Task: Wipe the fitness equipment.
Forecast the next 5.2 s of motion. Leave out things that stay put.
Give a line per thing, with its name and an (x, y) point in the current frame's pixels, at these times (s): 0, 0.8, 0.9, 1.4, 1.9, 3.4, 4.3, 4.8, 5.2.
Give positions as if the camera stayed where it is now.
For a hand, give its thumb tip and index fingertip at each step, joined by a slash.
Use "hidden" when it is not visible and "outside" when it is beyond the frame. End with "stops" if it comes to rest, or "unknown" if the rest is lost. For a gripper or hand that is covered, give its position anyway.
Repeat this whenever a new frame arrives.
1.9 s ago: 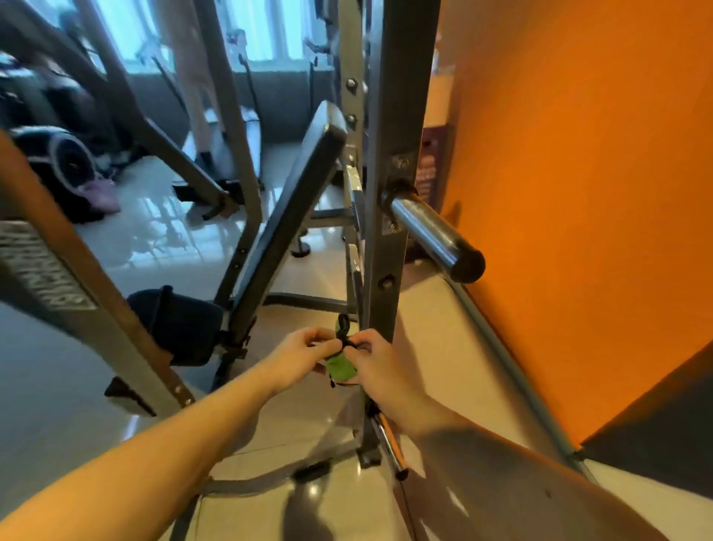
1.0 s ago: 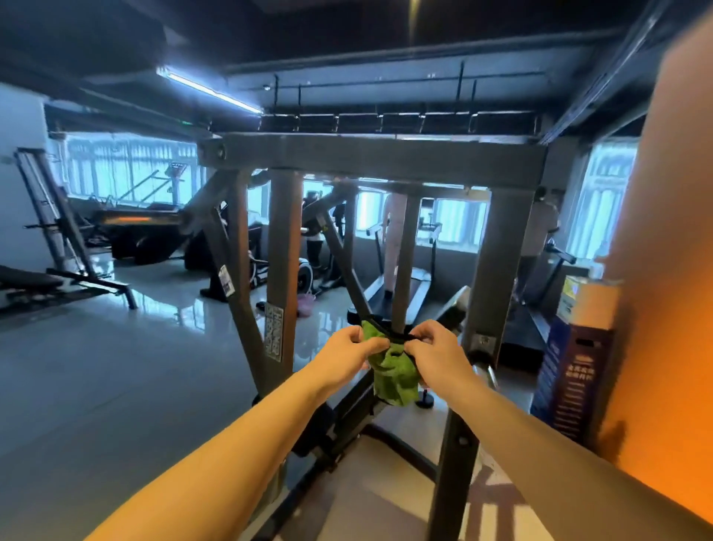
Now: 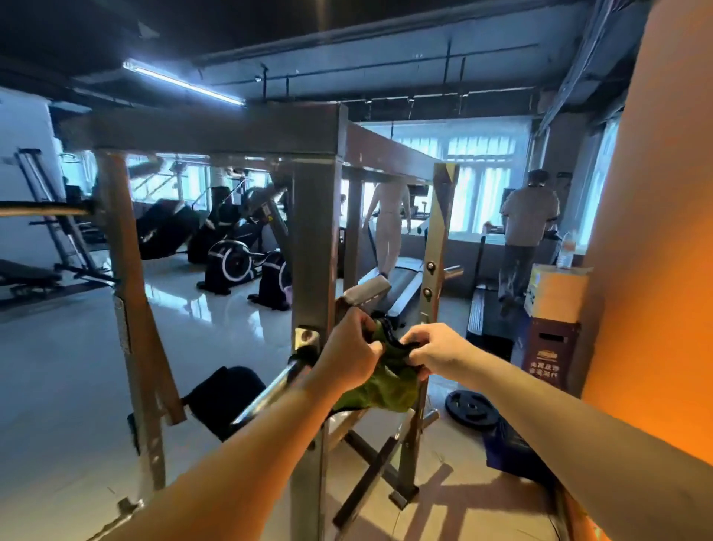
green cleaning cloth with black trim: (384, 379) (408, 359) (402, 352) (392, 305) (390, 248) (336, 138) (363, 149) (386, 164) (391, 163)
left hand: (380, 343)/(374, 329) (403, 349)/(397, 353) (396, 342)/(390, 348) (377, 299)/(376, 299) (389, 245)/(388, 243) (344, 145)/(343, 117) (341, 145)/(338, 117) (355, 154)/(348, 141) (356, 153)/(348, 142)
right hand: (412, 361)/(398, 353) (405, 342)/(404, 340) (402, 345)/(396, 343) (388, 297)/(399, 298) (392, 227)/(386, 238) (333, 158)/(331, 149) (365, 146)/(369, 152) (387, 166)/(385, 156) unknown

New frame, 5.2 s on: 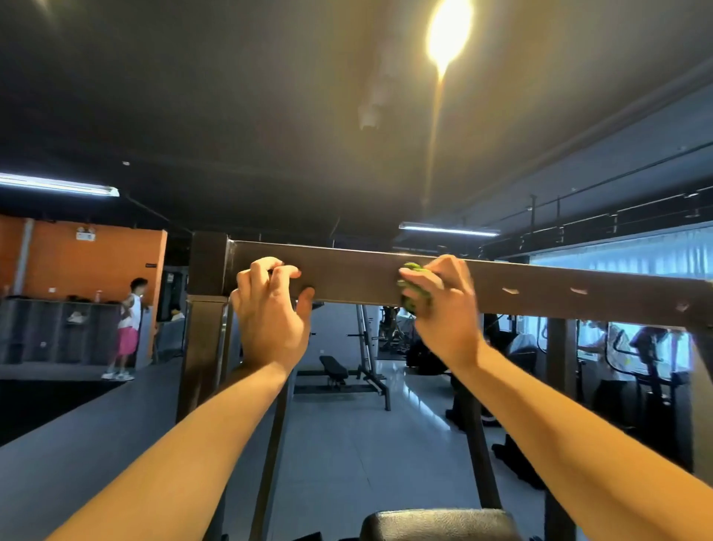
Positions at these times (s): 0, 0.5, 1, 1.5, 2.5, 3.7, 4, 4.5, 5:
green cleaning cloth with black trim: (421, 297) (428, 295) (415, 284) (457, 285) (577, 285) (576, 299) (673, 307) (667, 289) (644, 301)
left hand: (309, 287)/(293, 274) (342, 283)/(329, 269) (374, 283)/(364, 269) (407, 282)/(401, 268) (498, 291)/(498, 275) (538, 298)/(532, 280) (599, 304)/(595, 284) (598, 306)/(591, 284) (575, 304)/(570, 286)

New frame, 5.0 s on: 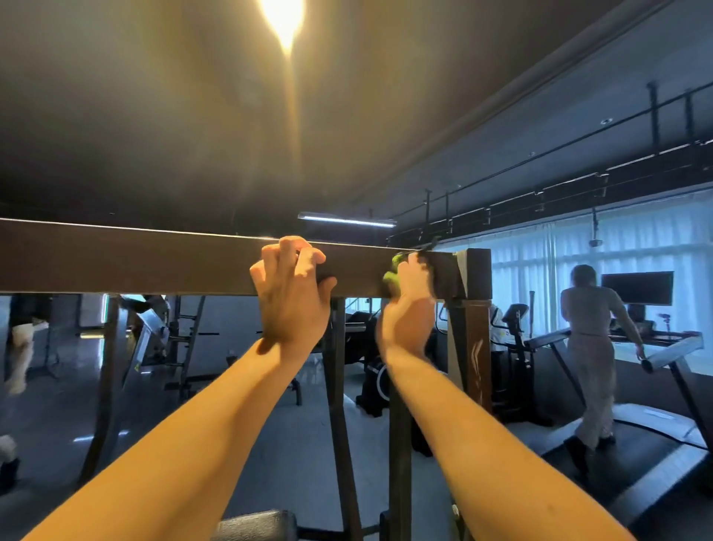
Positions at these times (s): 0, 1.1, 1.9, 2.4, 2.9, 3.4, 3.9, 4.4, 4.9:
green cleaning cloth with black trim: (397, 276) (373, 284) (173, 292) outside outside outside outside outside outside
left hand: (328, 282)/(319, 262) (258, 270)/(240, 253) (105, 293)/(109, 289) outside outside outside outside outside outside
right hand: (401, 280)/(401, 260) (353, 286)/(356, 256) (168, 304)/(158, 277) outside outside outside outside outside outside

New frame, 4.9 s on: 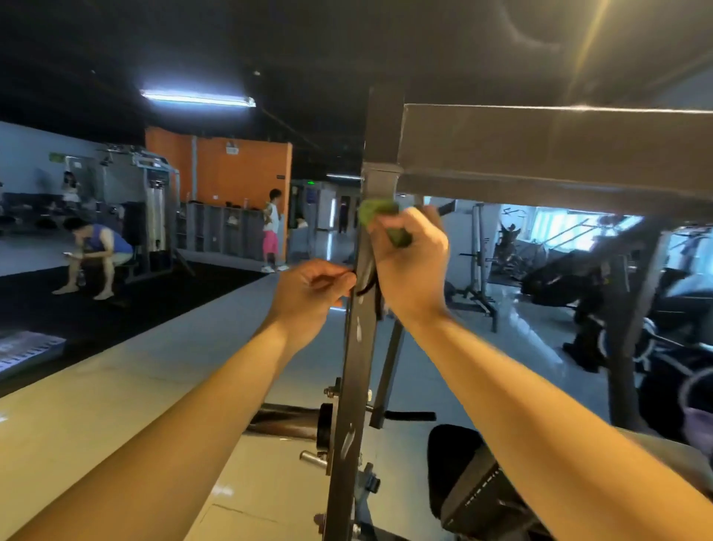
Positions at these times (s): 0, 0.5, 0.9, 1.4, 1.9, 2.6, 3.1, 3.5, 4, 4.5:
green cleaning cloth with black trim: (383, 221) (379, 207) (376, 210) (364, 302) (355, 351) (365, 267) (352, 413) (362, 366) (359, 382) (357, 391)
left hand: (348, 281)/(351, 279) (350, 305)/(353, 304) (347, 319)/(349, 316) (343, 346)/(347, 341) (342, 377)/(343, 373) (342, 388)/(343, 384) (335, 415)/(338, 405) (335, 424)/(339, 420) stops
right hand: (379, 230)/(378, 225) (376, 215)/(379, 220) (382, 225)/(372, 220) (357, 305)/(355, 311) (351, 352)/(351, 361) (358, 272)/(358, 276) (350, 427)/(345, 428) (359, 383)/(360, 388) (360, 399)/(357, 402) (357, 406)/(358, 411)

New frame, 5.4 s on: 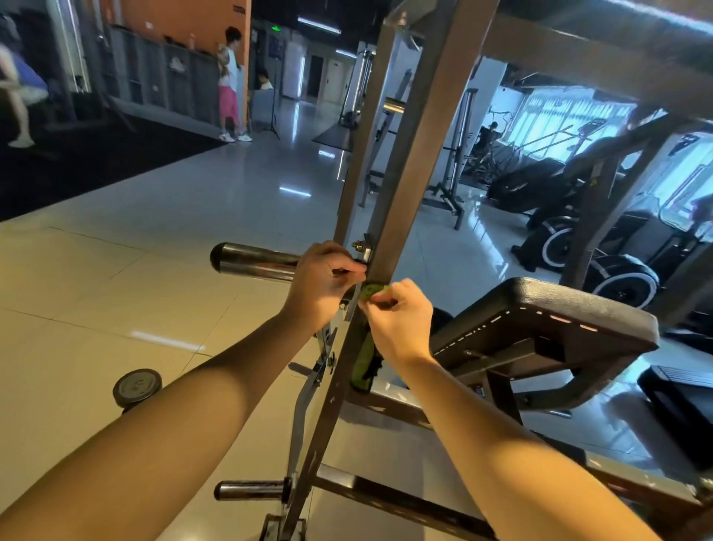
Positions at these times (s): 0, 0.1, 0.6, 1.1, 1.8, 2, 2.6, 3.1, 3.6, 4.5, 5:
green cleaning cloth with black trim: (367, 329) (384, 264) (369, 307) (346, 378) (352, 389) (359, 399) (364, 326) (341, 389) (350, 367) (342, 375) (333, 419)
left hand: (367, 275)/(364, 270) (367, 273)/(364, 270) (365, 277)/(361, 272) (365, 273)/(360, 270) (353, 385)/(349, 373) (359, 393)/(358, 381) (358, 333)/(362, 322) (334, 392)/(342, 382) (335, 373)/(347, 369) (342, 379)/(338, 371) (326, 420)/(325, 422)
right hand: (363, 299)/(367, 303) (376, 269)/(378, 271) (370, 289)/(371, 297) (346, 350)/(346, 355) (364, 379)/(357, 375) (366, 391)/(359, 385) (391, 330)/(387, 309) (369, 347)/(363, 324) (376, 349)/(367, 325) (364, 370)/(359, 348) (360, 375)/(356, 356)

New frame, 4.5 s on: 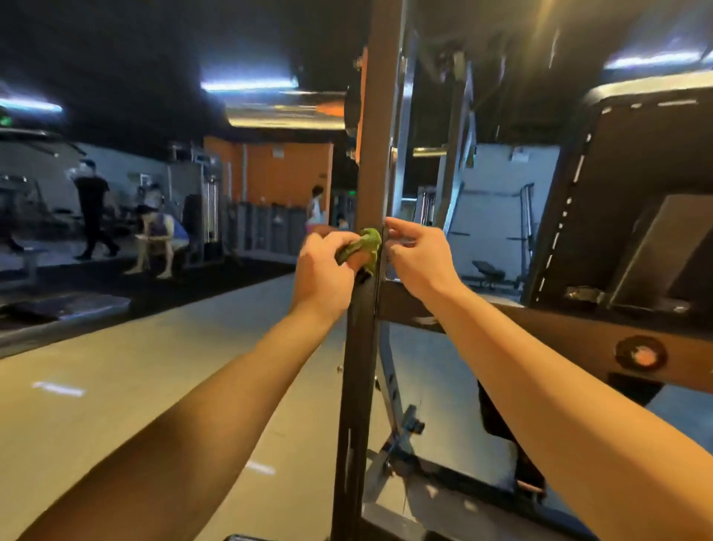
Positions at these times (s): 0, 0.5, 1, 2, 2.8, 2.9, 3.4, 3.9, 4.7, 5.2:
green cleaning cloth with black trim: (364, 248) (364, 343) (368, 281) (360, 360) (368, 270) (360, 317) (342, 301) (358, 309) (351, 431) (352, 415)
left hand: (364, 252)/(359, 243) (354, 342)/(353, 347) (360, 288)/(359, 272) (346, 320)/(366, 309) (347, 321)/(346, 320) (347, 326)/(347, 325) (317, 345)/(328, 348) (343, 387)/(343, 386) (338, 436)/(338, 435) (337, 455)/(337, 454)
right hand: (396, 246)/(386, 218) (394, 265)/(385, 233) (385, 265)/(380, 238) (370, 321)/(373, 316) (379, 293)/(379, 265) (376, 331)/(371, 306) (346, 296)/(347, 285) (361, 314)/(362, 304) (350, 439)/(345, 432) (355, 423)/(354, 412)

